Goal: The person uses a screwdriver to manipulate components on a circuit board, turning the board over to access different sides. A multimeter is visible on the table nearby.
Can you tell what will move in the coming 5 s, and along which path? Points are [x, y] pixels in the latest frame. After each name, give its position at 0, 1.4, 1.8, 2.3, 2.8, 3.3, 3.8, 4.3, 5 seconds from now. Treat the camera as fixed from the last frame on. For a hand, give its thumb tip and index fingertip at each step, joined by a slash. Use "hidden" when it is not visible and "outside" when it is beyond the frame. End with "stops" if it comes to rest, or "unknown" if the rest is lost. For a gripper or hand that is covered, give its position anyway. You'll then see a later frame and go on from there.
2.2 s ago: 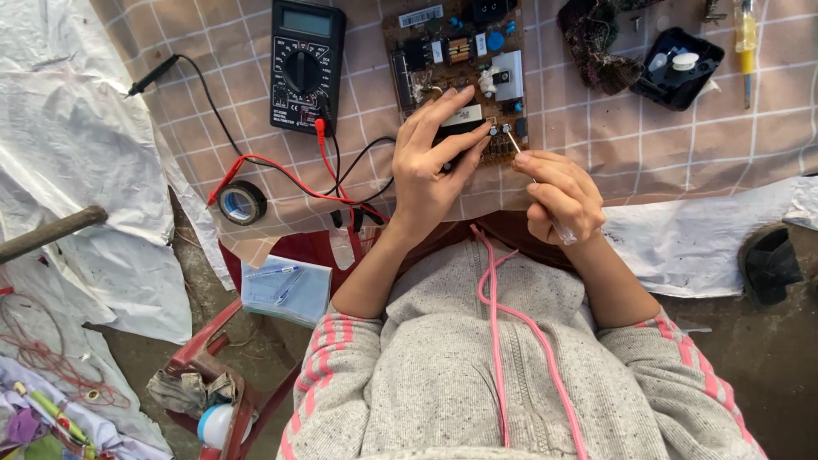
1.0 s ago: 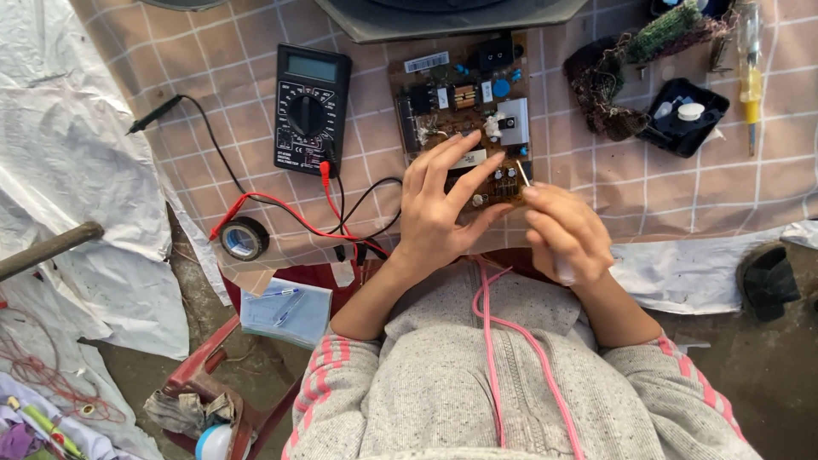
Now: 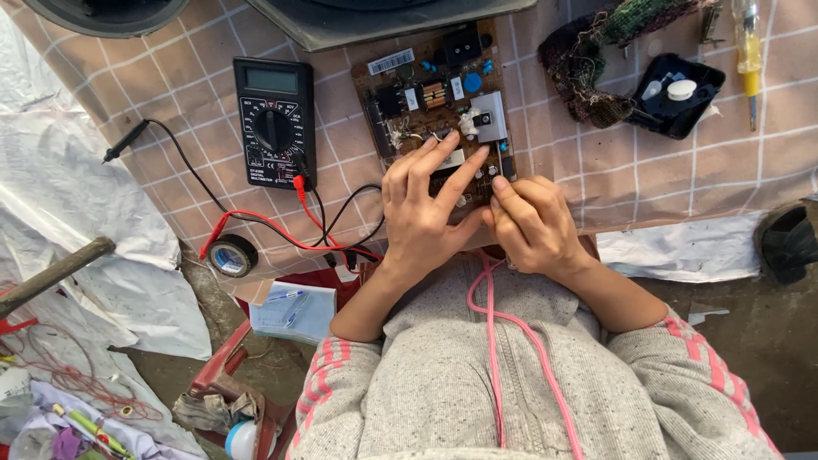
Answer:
right hand: [483, 204]/[489, 197] [493, 208]/[498, 200] [500, 209]/[505, 201] [499, 215]/[501, 200] [499, 225]/[502, 213] [498, 220]/[500, 206] [495, 230]/[499, 215] [497, 220]/[499, 208] [498, 219]/[500, 206]

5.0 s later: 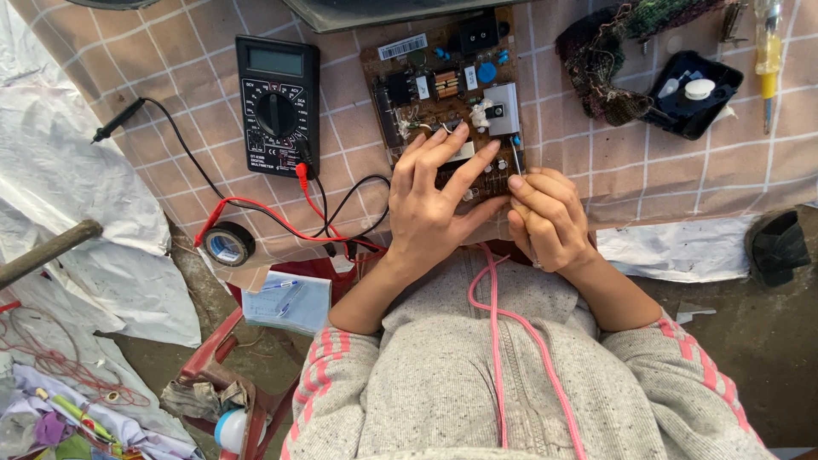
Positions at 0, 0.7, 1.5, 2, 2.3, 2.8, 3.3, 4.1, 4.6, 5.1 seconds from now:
small screwdriver with red and clear handle: [525, 202] [532, 205] [550, 202] [574, 196] [581, 199] [574, 203] [573, 204] [515, 239] [449, 242] [447, 250]
left hand: [508, 191]/[495, 146] [508, 193]/[495, 146] [508, 198]/[492, 147] [397, 220]/[390, 210] [301, 213]/[300, 203] [358, 194]/[333, 176] [380, 213]/[361, 201] [390, 200]/[385, 188] [408, 213]/[374, 170] [408, 214]/[372, 172]
right hand: [507, 213]/[509, 199] [519, 209]/[520, 194] [540, 218]/[533, 204] [556, 186]/[562, 190] [574, 206]/[569, 183] [569, 211]/[561, 188] [576, 211]/[561, 187] [503, 245]/[500, 232] [430, 243]/[432, 230] [425, 245]/[425, 230]

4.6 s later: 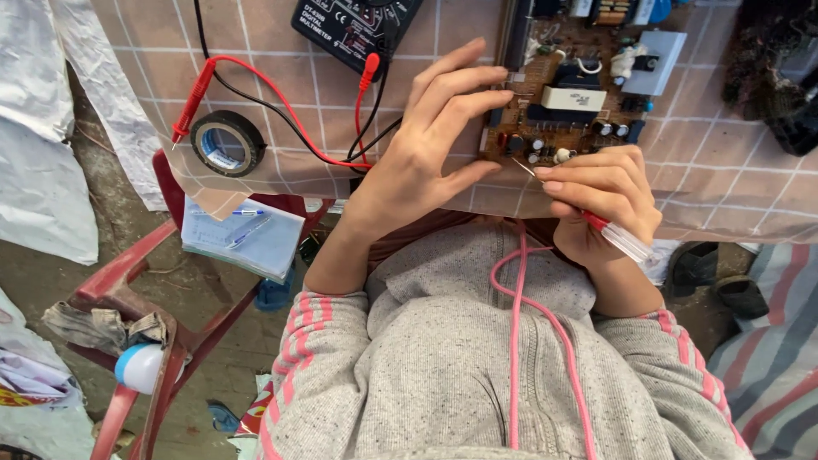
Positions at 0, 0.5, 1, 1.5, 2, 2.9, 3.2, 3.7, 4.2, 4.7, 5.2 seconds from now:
small screwdriver with red and clear handle: [579, 210] [566, 218] [554, 217] [707, 167] [732, 165] [560, 170] [545, 165] [560, 159] [552, 159] [583, 154] [565, 156]
left hand: [507, 163]/[508, 96] [506, 165]/[504, 99] [507, 161]/[505, 99] [515, 156]/[514, 73] [515, 141]/[505, 63] [508, 101]/[513, 14] [511, 93]/[513, 17] [512, 88]/[517, 15] stops
right hand: [560, 206]/[549, 190] [539, 206]/[535, 188] [521, 196]/[525, 183] [678, 143]/[706, 141] [723, 150]/[720, 137] [539, 139]/[543, 144] [529, 138]/[523, 138] [529, 133]/[539, 122] [532, 133]/[529, 133] [549, 128]/[558, 124] [541, 126]/[542, 123]

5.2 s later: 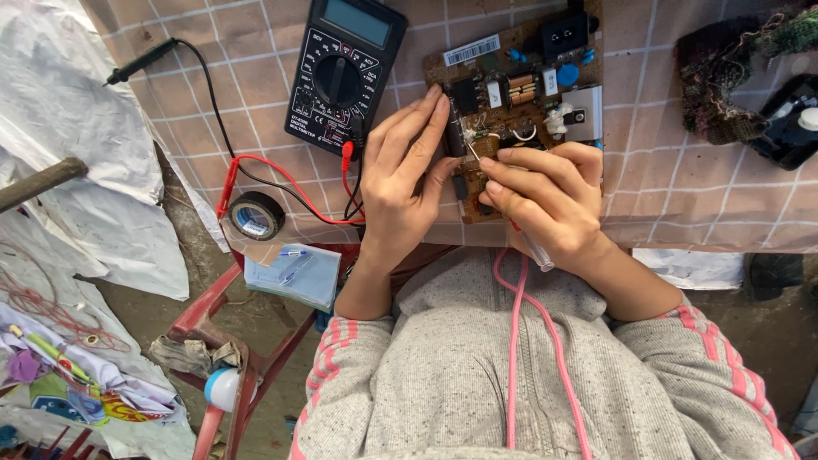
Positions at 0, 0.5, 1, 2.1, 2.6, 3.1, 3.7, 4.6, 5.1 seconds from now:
small screwdriver with red and clear handle: [510, 210] [505, 210] [507, 214] [501, 216] [497, 212] [496, 215] [503, 216] [522, 241] [576, 233]
left hand: [463, 148]/[449, 103] [459, 147]/[448, 104] [459, 150]/[448, 108] [453, 154]/[439, 106] [452, 152]/[441, 108] [454, 150]/[443, 111] [454, 151]/[442, 112] [458, 163]/[443, 119] [469, 165]/[443, 121]
right hand: [486, 186]/[486, 183] [486, 193]/[494, 199] [485, 198]/[488, 195] [497, 216]/[490, 206] [491, 207]/[487, 202] [488, 203]/[498, 219] [498, 203]/[492, 206] [515, 222]/[505, 227] [568, 215]/[564, 222]

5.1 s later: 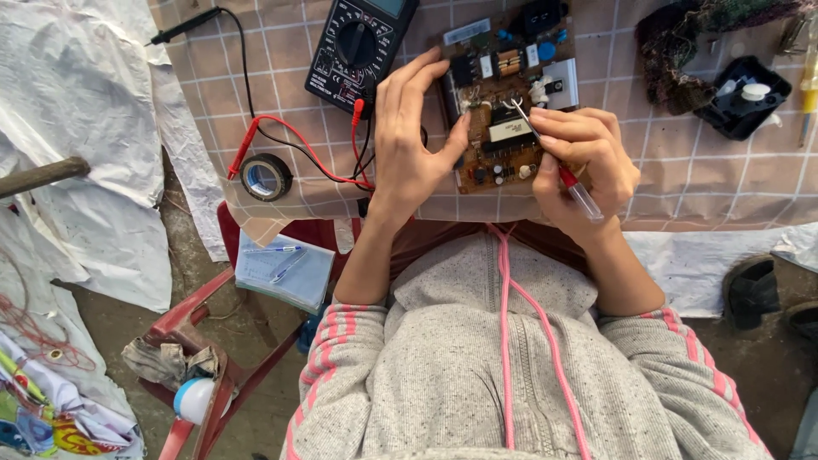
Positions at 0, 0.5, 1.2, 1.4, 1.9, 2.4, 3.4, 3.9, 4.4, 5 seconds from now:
small screwdriver with red and clear handle: [556, 160] [612, 117] [661, 180] [684, 197] [652, 235] [604, 222] [643, 104] [644, 109] [604, 183] [626, 208]
brown circuit board: [509, 95] [509, 103] [526, 93] [508, 87] [491, 122] [490, 144] [527, 140] [516, 119] stops
left hand: [465, 111]/[444, 67] [468, 112]/[443, 73] [511, 102]/[447, 24] [486, 93]/[439, 18] [441, 163]/[415, 95] [505, 223]/[441, 169] [474, 221]/[442, 134] [477, 192]/[436, 117] [482, 215]/[448, 137] [473, 204]/[462, 164]
right hand: [549, 146]/[546, 148] [602, 121]/[606, 93] [645, 193]/[636, 146] [676, 192]/[654, 168] [636, 231]/[624, 204] [579, 230]/[601, 165] [623, 71]/[614, 47] [615, 119]/[605, 68] [683, 204]/[582, 174] [647, 179]/[597, 210]

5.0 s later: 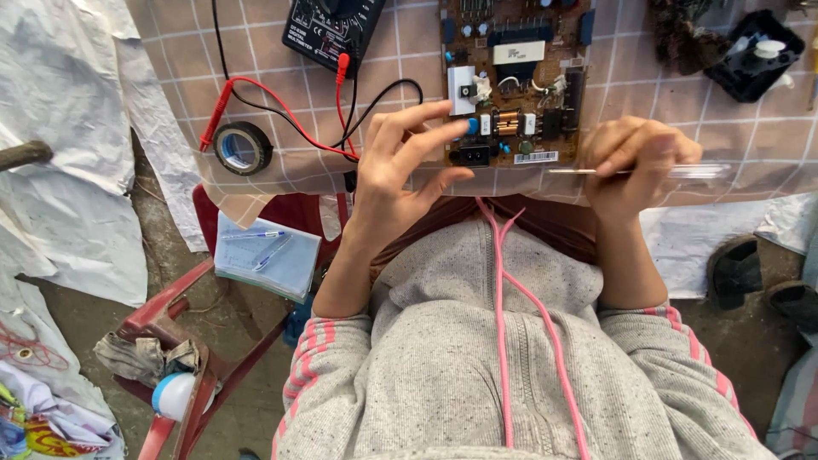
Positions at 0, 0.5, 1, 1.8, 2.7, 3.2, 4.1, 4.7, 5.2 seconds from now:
small screwdriver with red and clear handle: [639, 171] [560, 207] [507, 210] [590, 216] [540, 187] [538, 187] [566, 193] [571, 194] [573, 194]
left hand: [473, 171]/[461, 123] [491, 180]/[481, 139] [494, 172]/[483, 138] [495, 177]/[480, 142] [475, 164]/[473, 139] [473, 160]/[474, 140] [512, 150]/[500, 139] [517, 145]/[514, 152] [517, 151]/[506, 157]
right hand: [664, 136]/[605, 176] [543, 193]/[545, 207] [478, 223]/[499, 203] [564, 226]/[553, 192] [497, 150]/[526, 144] [510, 147]/[515, 155] [523, 156]/[528, 148] stops

